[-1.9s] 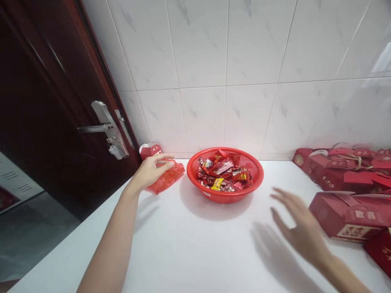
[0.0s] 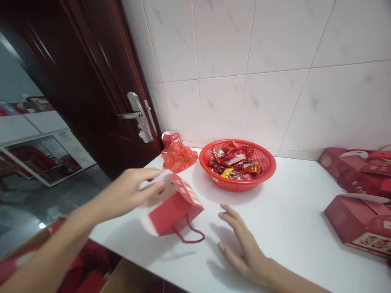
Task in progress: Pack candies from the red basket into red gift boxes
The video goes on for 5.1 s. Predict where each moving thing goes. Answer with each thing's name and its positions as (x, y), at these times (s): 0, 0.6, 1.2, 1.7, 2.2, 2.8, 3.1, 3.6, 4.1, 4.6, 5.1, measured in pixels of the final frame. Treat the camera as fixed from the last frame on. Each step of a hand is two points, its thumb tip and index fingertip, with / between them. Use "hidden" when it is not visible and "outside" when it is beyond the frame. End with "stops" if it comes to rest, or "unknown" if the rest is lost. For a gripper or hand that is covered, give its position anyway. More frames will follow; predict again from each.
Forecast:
red gift box with white interior and cord handle: hidden (221, 209) (219, 214) (221, 219) (224, 219) (224, 212) (221, 210) stops
handful of red wrapped candies: hidden hidden hidden hidden hidden hidden hidden hidden (252, 153) (248, 147) (252, 143)
right hand: (222, 246)/(219, 219) (233, 220)/(233, 213) (238, 223)/(231, 194) (241, 240)/(238, 208) (242, 244)/(244, 211) (249, 217)/(246, 203) (256, 164)/(255, 168) (255, 158)/(250, 153) (249, 154)/(247, 150) (247, 144)/(247, 146) (251, 144)/(254, 143)

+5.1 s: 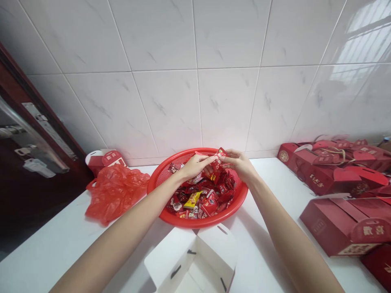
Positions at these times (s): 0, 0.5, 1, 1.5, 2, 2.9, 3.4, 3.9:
handful of red wrapped candies: (220, 155) (226, 153) (230, 152) (217, 156) (217, 155) (216, 158) stops
left hand: (218, 161)/(214, 170) (221, 189)/(221, 189) (217, 161)/(220, 157) (215, 156)/(216, 151) (214, 155)/(214, 151) (212, 157)/(213, 154) (214, 154)/(213, 153) (216, 155)/(215, 155)
right hand: (218, 157)/(221, 155) (224, 154)/(228, 153) (228, 153)/(231, 153) (219, 164)/(216, 161) (218, 158)/(222, 160) stops

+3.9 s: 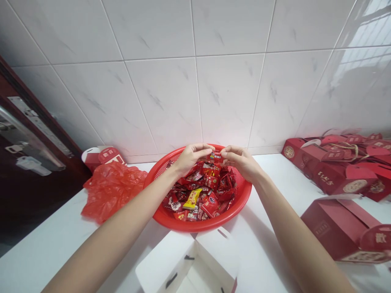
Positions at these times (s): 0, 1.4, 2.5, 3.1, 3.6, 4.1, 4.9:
handful of red wrapped candies: (217, 155) (225, 152) stops
left hand: (216, 151)/(216, 152) (222, 195)/(230, 174) (221, 198)/(229, 186) (212, 176)/(217, 170) (220, 192)/(222, 194) (219, 190)/(222, 188) (209, 181)/(220, 179)
right hand: (221, 154)/(222, 156) (226, 152)/(231, 151) (225, 151)/(230, 151) (226, 150)/(228, 148) (225, 151)/(227, 148) stops

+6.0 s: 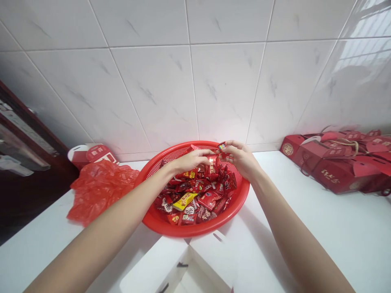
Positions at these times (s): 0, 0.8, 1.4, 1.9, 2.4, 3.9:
left hand: (212, 164)/(221, 158) (215, 155)/(220, 148) (213, 146)/(214, 143) (211, 163)/(221, 155) (214, 151)/(213, 143) (213, 169)/(215, 167)
right hand: (222, 149)/(223, 147) (222, 149)/(225, 148) (222, 147)/(226, 148) (218, 151)/(222, 146) (218, 158)/(220, 148) (217, 151)/(219, 148)

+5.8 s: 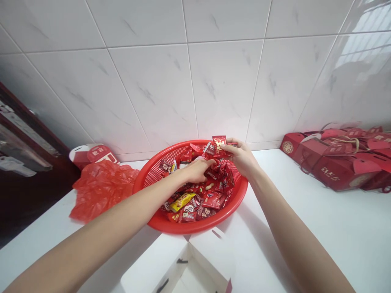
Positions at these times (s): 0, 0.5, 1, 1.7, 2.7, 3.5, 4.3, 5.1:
left hand: (204, 180)/(216, 165) (207, 173)/(215, 168) (207, 172)/(215, 172) (208, 172)/(211, 177) (199, 189)/(211, 186) (210, 205)/(219, 191) (215, 169)/(219, 161) (207, 144)/(209, 139)

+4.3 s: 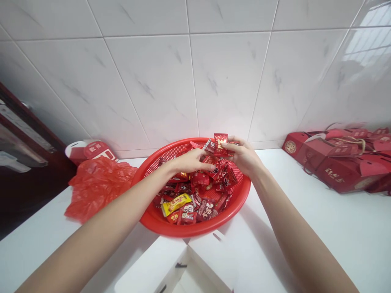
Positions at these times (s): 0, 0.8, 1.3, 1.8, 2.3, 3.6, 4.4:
handful of red wrapped candies: (219, 144) (222, 143) (217, 146) (216, 147) (211, 152) (212, 150) (205, 163)
left hand: (217, 168)/(221, 160) (209, 142)/(210, 137) (210, 143)/(211, 140) (207, 143)/(207, 138) (173, 220)/(189, 184) (200, 165)/(199, 166) (199, 161)/(195, 162)
right hand: (220, 144)/(224, 142) (225, 141)/(230, 142) (219, 145)/(222, 143) (218, 146)/(222, 145) (215, 150)/(220, 149) (218, 146)/(223, 145) (210, 165)/(212, 159)

